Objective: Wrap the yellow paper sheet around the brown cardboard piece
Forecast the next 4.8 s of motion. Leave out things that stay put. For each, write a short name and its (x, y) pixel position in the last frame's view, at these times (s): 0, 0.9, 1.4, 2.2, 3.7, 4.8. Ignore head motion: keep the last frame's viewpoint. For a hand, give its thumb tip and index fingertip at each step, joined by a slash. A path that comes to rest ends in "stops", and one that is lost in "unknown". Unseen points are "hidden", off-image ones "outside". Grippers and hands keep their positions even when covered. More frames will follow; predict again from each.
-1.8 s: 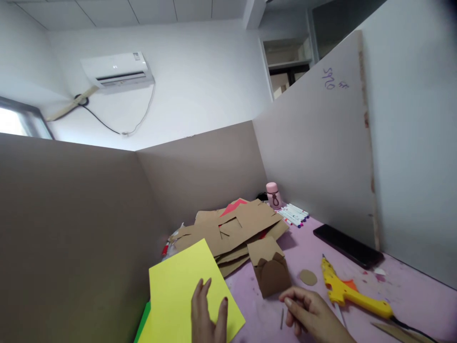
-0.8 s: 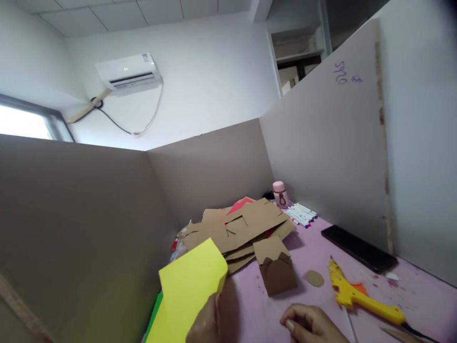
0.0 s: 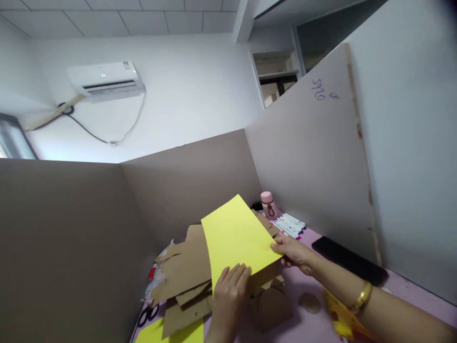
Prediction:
yellow paper sheet: (237, 240) (244, 257) (244, 263) (242, 267) (246, 262) (248, 274)
brown cardboard box piece with ears: (271, 301) (271, 301) (271, 301) (271, 301) (271, 304) (278, 329)
left hand: (241, 277)/(252, 270) (242, 303)/(250, 290) (232, 304)/(243, 290) (240, 310)/(249, 295) (245, 277)/(241, 269) (238, 305)/(237, 289)
right hand: (265, 244)/(265, 250) (274, 260)/(276, 270) (275, 259)/(278, 271) (272, 263)/(276, 275) (273, 262)/(267, 253) (280, 279)/(268, 269)

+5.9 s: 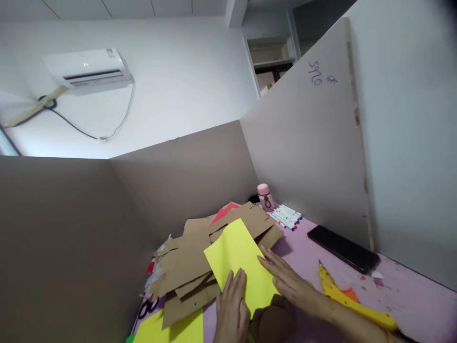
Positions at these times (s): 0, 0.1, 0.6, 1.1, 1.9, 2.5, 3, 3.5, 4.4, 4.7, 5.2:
brown cardboard box piece with ears: (273, 320) (273, 321) (272, 320) (273, 320) (274, 327) stops
left hand: (238, 300)/(244, 275) (238, 300)/(244, 275) (240, 299)/(247, 274) (242, 289)/(247, 276) (240, 290)/(241, 273) unknown
right hand: (268, 279)/(258, 260) (269, 279)/(257, 265) (270, 279)/(258, 267) (269, 279)/(258, 268) (275, 277)/(260, 262) (277, 274)/(259, 258) (276, 277)/(260, 261) (276, 276)/(262, 260) (271, 283)/(258, 274) (265, 282)/(255, 267) (266, 282)/(255, 268)

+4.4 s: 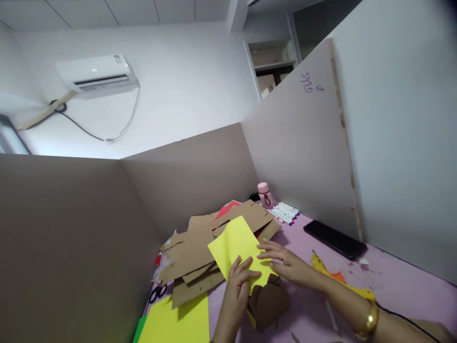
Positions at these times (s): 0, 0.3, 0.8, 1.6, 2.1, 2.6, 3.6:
yellow paper sheet: (241, 252) (241, 254) (242, 254) (243, 256) (244, 259) (243, 262) (245, 256)
left hand: (249, 276)/(260, 275) (247, 277)/(257, 270) (246, 274)/(250, 262) (245, 275)/(248, 263) (242, 273)/(234, 258) (240, 276)/(236, 262) (236, 272)/(234, 261)

